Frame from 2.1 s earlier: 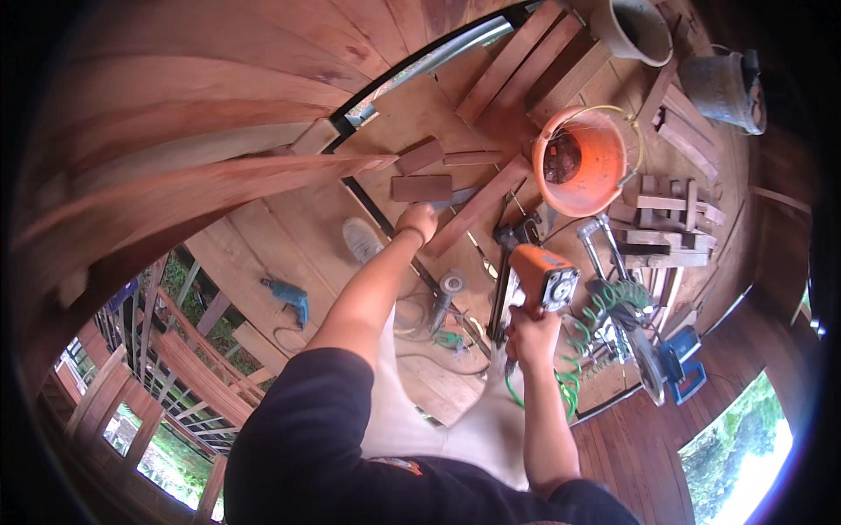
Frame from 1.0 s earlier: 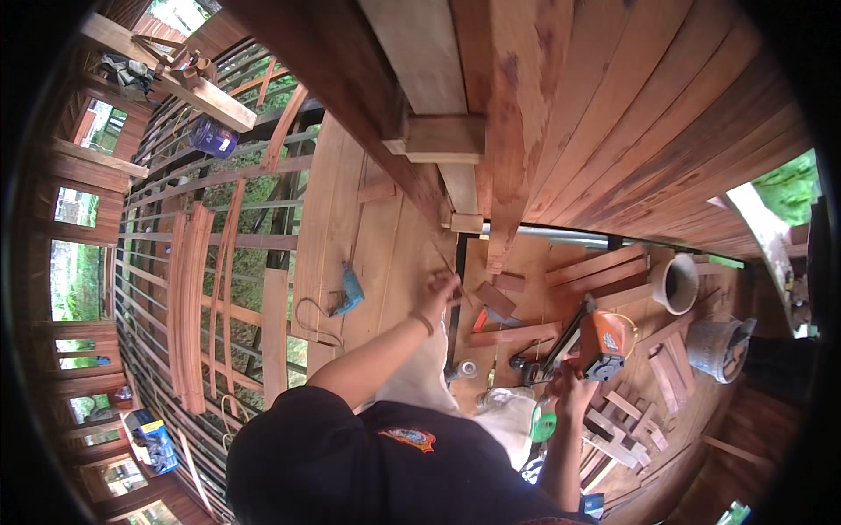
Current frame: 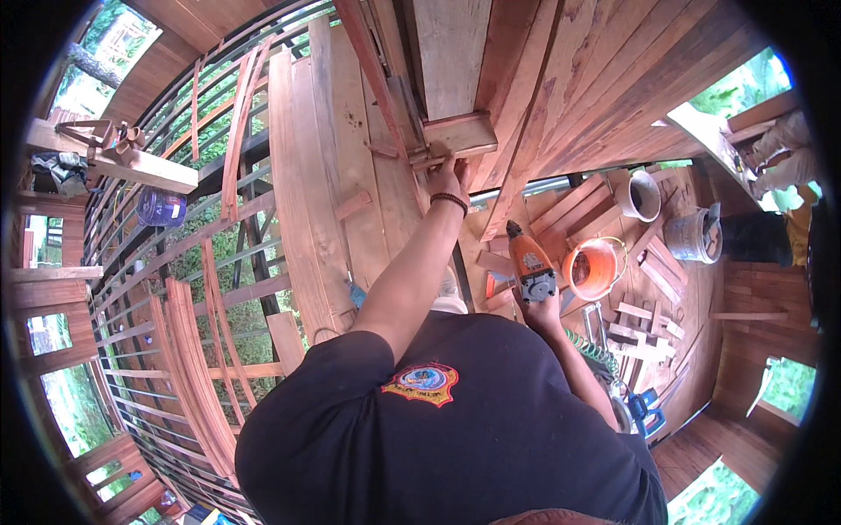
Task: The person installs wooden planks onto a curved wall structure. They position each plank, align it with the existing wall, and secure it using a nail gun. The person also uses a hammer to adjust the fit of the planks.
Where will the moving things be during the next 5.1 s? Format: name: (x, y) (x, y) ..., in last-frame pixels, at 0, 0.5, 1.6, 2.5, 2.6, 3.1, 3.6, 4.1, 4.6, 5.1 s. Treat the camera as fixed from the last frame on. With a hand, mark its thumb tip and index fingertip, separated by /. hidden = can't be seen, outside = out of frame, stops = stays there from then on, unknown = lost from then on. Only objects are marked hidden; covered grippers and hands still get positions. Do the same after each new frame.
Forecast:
orange nail gun: (531, 262) (489, 238) (482, 210) (469, 219) (458, 221) (454, 221) (563, 316) (551, 354) (519, 377) (486, 382)
left hand: (449, 152)/(446, 152) (443, 154)/(442, 155) (439, 159)/(439, 160) (421, 169)/(425, 172) (410, 179)/(414, 182) (397, 198)/(399, 200) (388, 219)/(409, 175) (526, 159)/(552, 120) (400, 256)/(403, 251) (383, 231)/(384, 232)
right hand: (516, 288)/(519, 282) (485, 260)/(499, 223) (479, 230)/(487, 197) (466, 237)/(476, 199) (459, 238)/(467, 202) (458, 240)/(468, 202) (557, 331)/(574, 313) (541, 363)/(556, 357) (502, 386)/(529, 383) (467, 394)/(493, 395)

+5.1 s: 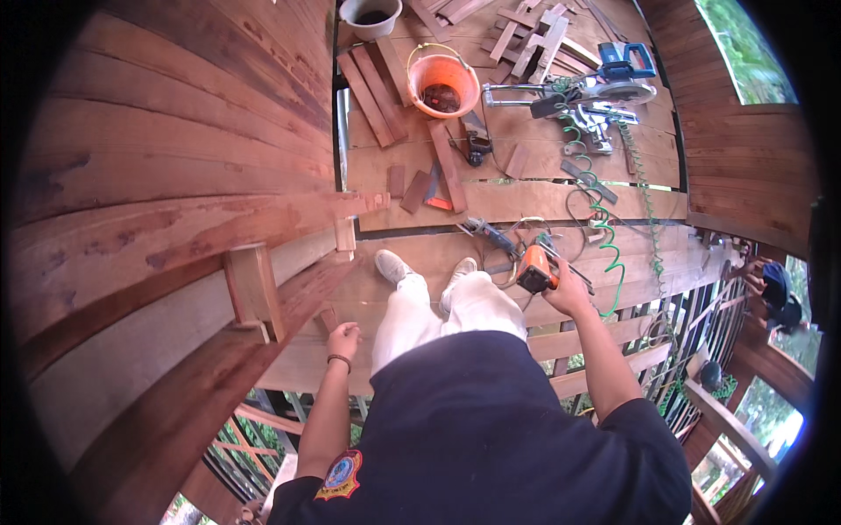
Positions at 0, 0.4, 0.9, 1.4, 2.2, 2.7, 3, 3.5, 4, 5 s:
orange nail gun: (536, 268) (509, 269) (509, 197) (522, 166) (517, 168) (517, 168) (517, 168) (517, 168) (517, 168) (525, 167)
short brown wood slat: (419, 193) (419, 193) (419, 193) (423, 184) (409, 140) (401, 145) (398, 148) (395, 147) (433, 178) (424, 193)
narrow dark wood slat: (411, 189) (411, 189) (411, 189) (416, 180) (406, 146) (406, 142) (411, 140) (414, 148) stops
left hand: (354, 328)/(356, 326) (369, 306)/(369, 303) (404, 253)/(401, 251) (418, 195)/(407, 184) (396, 142)/(394, 138) (391, 157)/(383, 149) (383, 154)/(371, 148) (397, 153)/(391, 150) (411, 172)/(413, 171) (418, 208)/(417, 208)
right hand: (543, 290)/(554, 258) (525, 289)/(532, 258) (521, 212)/(525, 191) (525, 180)/(533, 162) (462, 193)/(463, 180) (460, 199)/(455, 187) (456, 196)/(456, 192) (464, 195)/(474, 177) (441, 169)/(438, 169) (531, 183)/(538, 168)

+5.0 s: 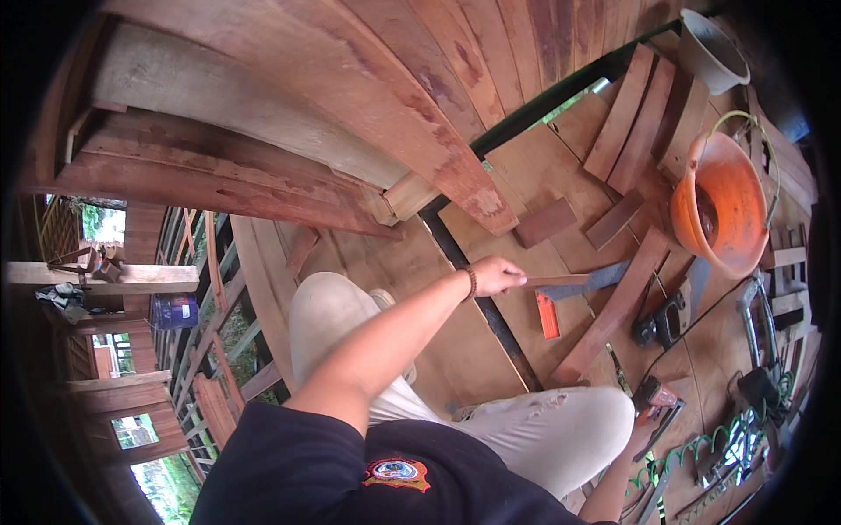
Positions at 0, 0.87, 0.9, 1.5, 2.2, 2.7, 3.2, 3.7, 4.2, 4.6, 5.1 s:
orange nail gun: (656, 399) (469, 254) (466, 246) (464, 217) (464, 217) (465, 224) (468, 235) (471, 233) (470, 232) (451, 247) (453, 256)
short brown wood slat: (555, 280) (434, 217) (436, 216) (433, 212) (427, 216) (427, 216) (424, 215) stops
left hand: (524, 284)/(524, 281) (428, 224)/(425, 228) (427, 222)/(426, 225) (420, 215)/(421, 216) (415, 215)/(420, 216) (413, 215)/(420, 217) (412, 214)/(419, 218) (411, 215)/(417, 222) (410, 221)/(417, 225) (514, 262)/(511, 268) (543, 288)/(538, 289)
right hand: (636, 419)/(659, 415) (481, 298)/(486, 296) (474, 289)/(480, 288) (462, 247)/(465, 248) (460, 242)/(462, 245) (454, 246)/(459, 249) (455, 253)/(455, 260) (461, 250)/(458, 255) (458, 251)/(455, 253) (440, 265)/(438, 268) (442, 280)/(442, 282)

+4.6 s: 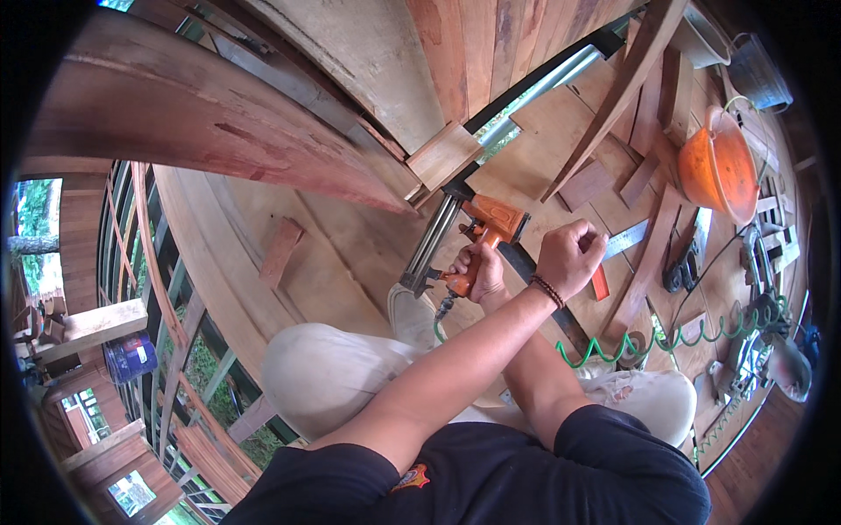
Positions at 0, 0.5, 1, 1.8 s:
orange nail gun: (490, 222) (496, 231) (620, 214) (640, 243)
left hand: (601, 233)/(592, 239) (641, 257)/(630, 259) (762, 129)/(758, 152) unknown
right hand: (473, 244)/(467, 247) (482, 262)/(479, 263) (608, 247)/(609, 234) (627, 239)/(656, 228)

